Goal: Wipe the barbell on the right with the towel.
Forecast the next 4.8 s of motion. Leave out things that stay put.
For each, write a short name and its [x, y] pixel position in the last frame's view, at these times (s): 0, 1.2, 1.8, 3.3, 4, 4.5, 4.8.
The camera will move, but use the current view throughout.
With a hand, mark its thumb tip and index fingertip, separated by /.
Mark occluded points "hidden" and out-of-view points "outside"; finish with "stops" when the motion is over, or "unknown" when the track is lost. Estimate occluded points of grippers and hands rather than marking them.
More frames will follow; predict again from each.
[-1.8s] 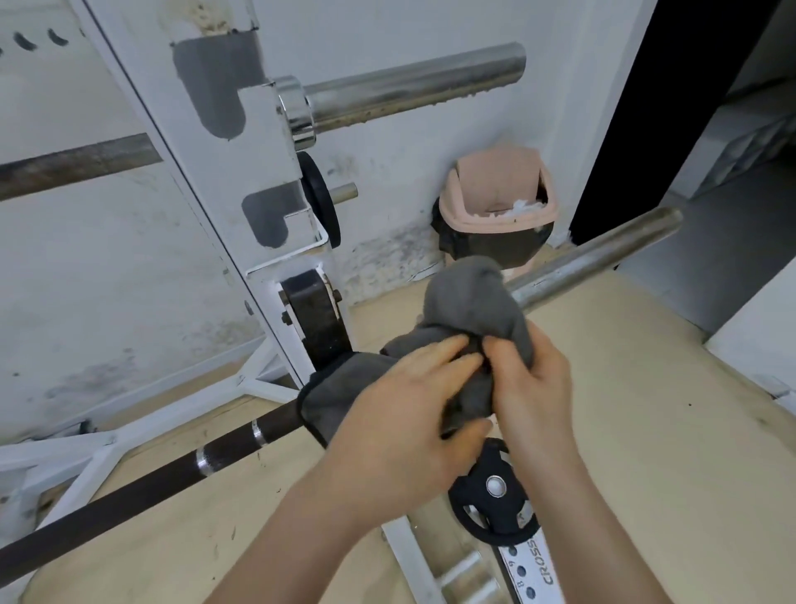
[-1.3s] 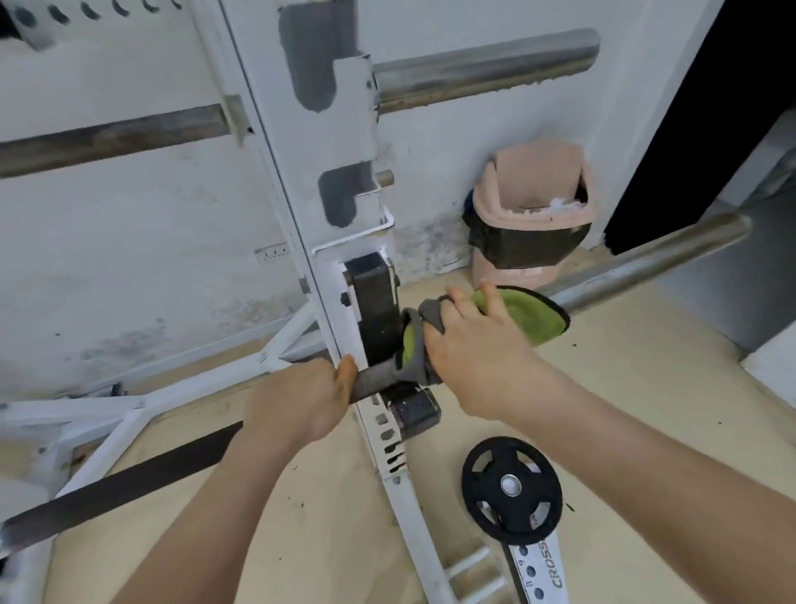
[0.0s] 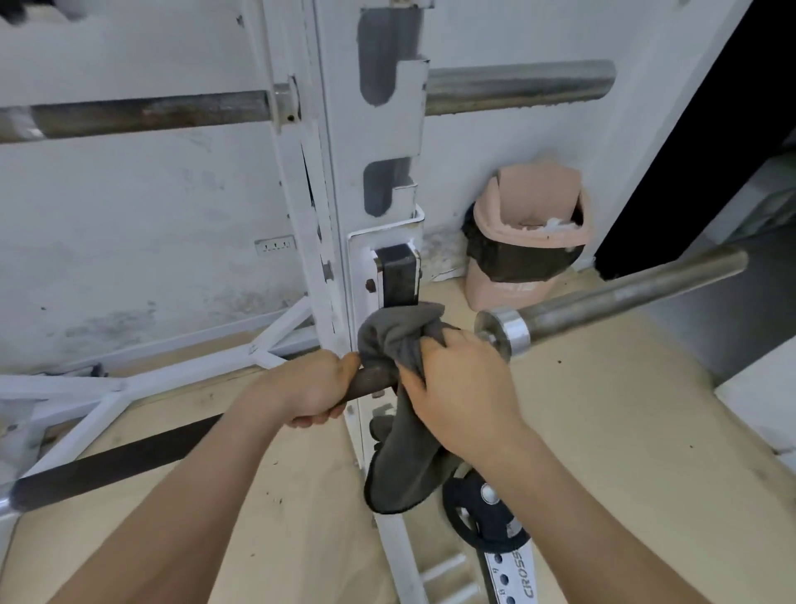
gray and green towel: [408, 405] [502, 316] [536, 318] [573, 298] [521, 357] [552, 318] [541, 354]
left hand: [351, 358]/[334, 402] [474, 362]/[475, 338] [473, 370]/[466, 345] [493, 336]/[500, 276] [493, 352]/[499, 332] [487, 322]/[509, 299] [499, 335]/[488, 287]
right hand: [400, 366]/[419, 370] [514, 320]/[518, 289] [523, 305]/[515, 307] [618, 252]/[602, 295] [502, 257]/[497, 271] [522, 260]/[509, 254] [493, 260]/[493, 282]

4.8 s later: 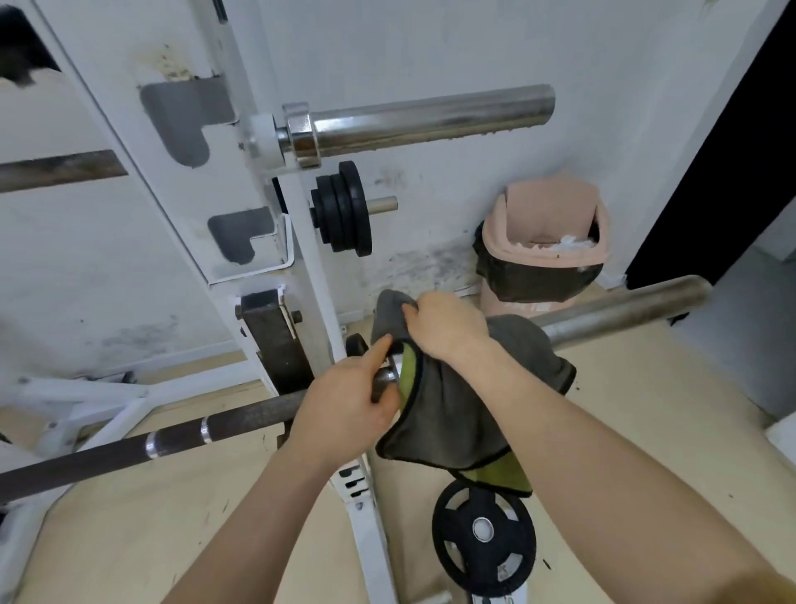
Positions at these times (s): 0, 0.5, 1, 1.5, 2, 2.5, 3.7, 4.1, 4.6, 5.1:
gray and green towel: [460, 399] [493, 383] [427, 407] [396, 330] [444, 441] [527, 392] [604, 384] [644, 366] [615, 346] [525, 415]
left hand: [395, 380]/[393, 328] [470, 371]/[476, 385] [432, 307]/[455, 310] [412, 375]/[393, 360] [429, 372]/[413, 348] [435, 343]/[419, 333] [518, 302]/[496, 321] [534, 345]/[504, 337] [539, 310]/[507, 336] [542, 322]/[524, 312]
right hand: [410, 297]/[419, 318] [546, 298]/[516, 293] [442, 358]/[451, 301] [399, 323]/[402, 341] [413, 317]/[418, 334] [497, 302]/[504, 321] [555, 294]/[559, 316] [684, 264]/[670, 287] [634, 329]/[612, 313] [599, 321]/[561, 309]

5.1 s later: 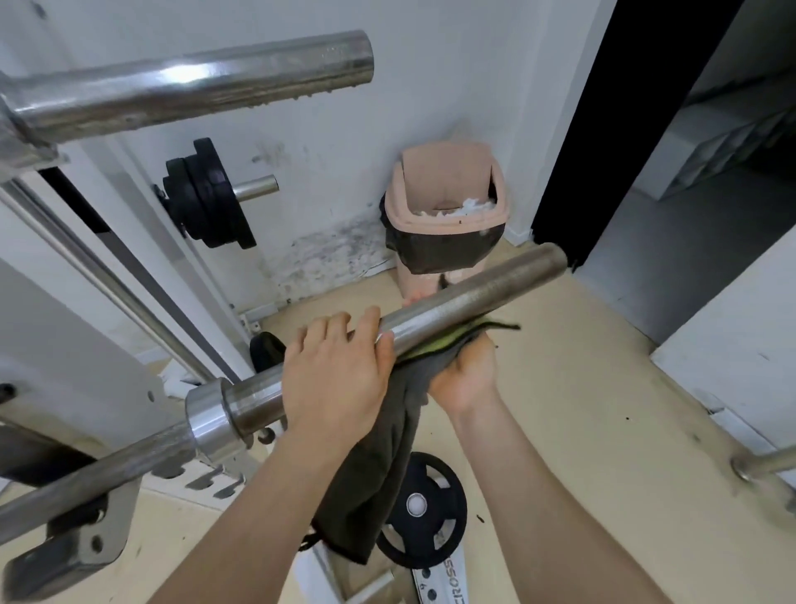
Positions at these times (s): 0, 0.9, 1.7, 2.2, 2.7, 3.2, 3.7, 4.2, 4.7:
gray and green towel: [392, 423] [450, 375] [395, 351] [388, 378] [440, 350] [364, 392] [507, 320] [491, 292] [470, 348]
left hand: [381, 326]/[370, 312] [328, 249]/[345, 235] [308, 347]/[278, 378] [261, 333]/[238, 390] [248, 364]/[237, 410] [264, 362]/[252, 406] [285, 356]/[288, 351] [324, 334]/[321, 336] [332, 331]/[320, 345]
right hand: [458, 306]/[423, 297] [596, 195]/[589, 132] [385, 294]/[414, 314] [284, 336]/[307, 350] [400, 285]/[420, 291] [366, 302]/[400, 320] [521, 242]/[529, 253] [572, 249]/[519, 244] [521, 284]/[504, 293]

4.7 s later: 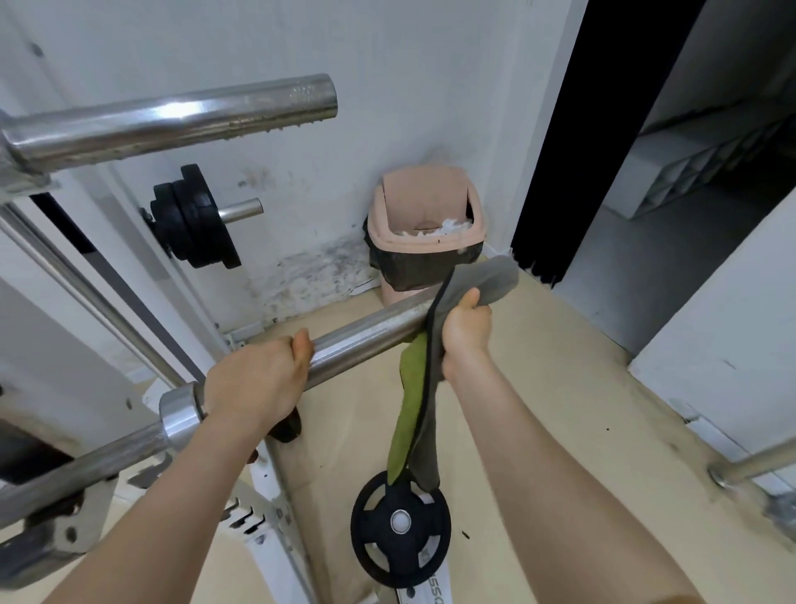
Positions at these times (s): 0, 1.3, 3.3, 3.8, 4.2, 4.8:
gray and green towel: [433, 355] [181, 391] [286, 188] [296, 206] [249, 238] [247, 155]
left hand: [299, 339]/[290, 352] [146, 458]/[177, 401] [235, 140]/[256, 125] [135, 139]/[110, 95] [105, 145]/[110, 108] [81, 153]/[27, 56]
right hand: [475, 294]/[464, 304] [155, 393]/[191, 388] [321, 128]/[319, 139] [249, 143]/[239, 107] [243, 143]/[250, 106] [179, 115]/[239, 121]

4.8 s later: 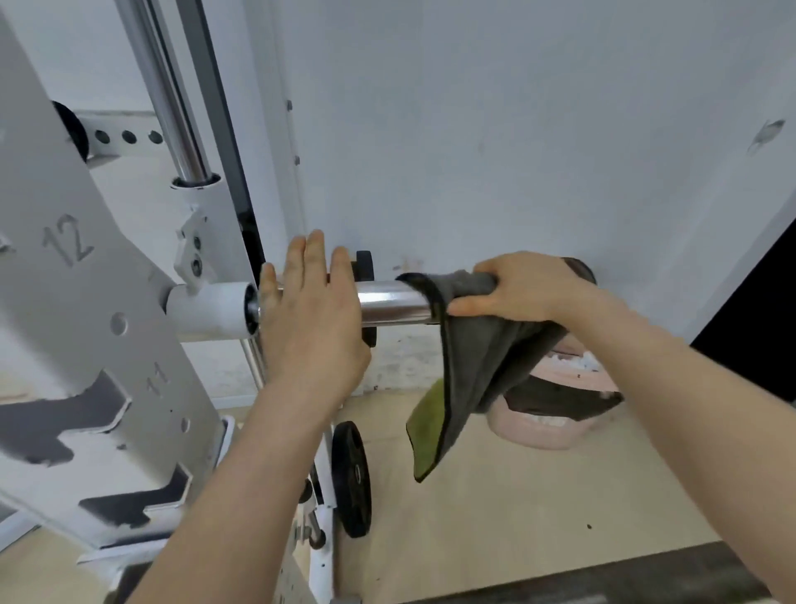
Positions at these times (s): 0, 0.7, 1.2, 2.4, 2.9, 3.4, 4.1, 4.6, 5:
gray and green towel: [479, 349] [420, 389] [432, 368] [476, 382] [299, 360] [317, 318] [316, 324] [284, 335] [314, 347]
left hand: [338, 324]/[331, 240] [290, 338]/[267, 256] [283, 369]/[264, 283] [370, 349]/[369, 269] [274, 330]/[221, 276] [288, 326]/[269, 259] [316, 307]/[299, 274] [376, 262]/[365, 293] [394, 265]/[381, 295]
right hand: [435, 308]/[473, 302] [419, 256]/[432, 266] [441, 262]/[468, 298] [435, 265]/[440, 287] [260, 268]/[267, 293] [309, 246]/[337, 287] [388, 334]/[384, 301] [387, 328]/[402, 305] [413, 313]/[404, 260]

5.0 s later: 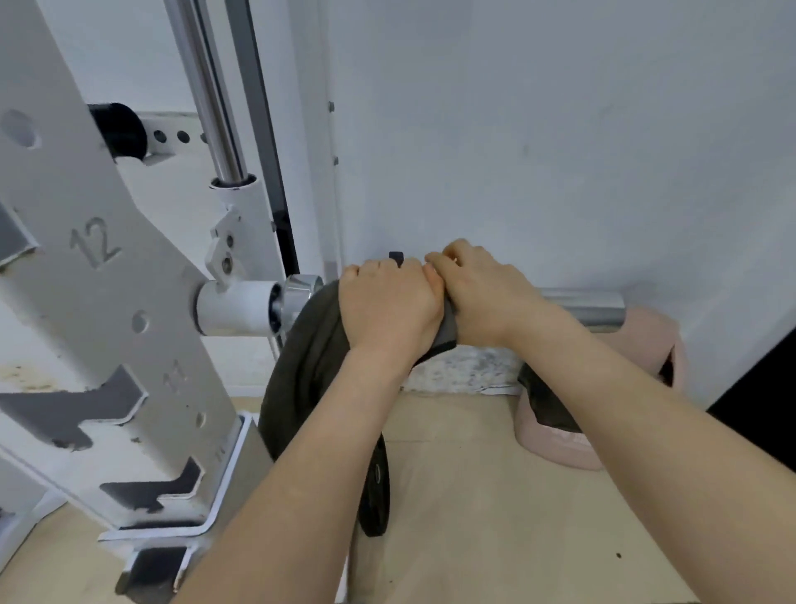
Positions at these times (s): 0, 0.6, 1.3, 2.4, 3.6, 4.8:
gray and green towel: [336, 349] [484, 358] [422, 368] [463, 359] [517, 360] [636, 349]
left hand: [421, 271]/[406, 301] [451, 337]/[431, 285] [362, 282]/[360, 300] [376, 348]/[351, 310] [387, 366]/[398, 290] [369, 366]/[393, 286]
right hand: [438, 321]/[432, 266] [516, 308]/[512, 305] [410, 279]/[429, 304] [422, 267]/[431, 288] [616, 303]/[560, 320] [587, 345]/[615, 316]

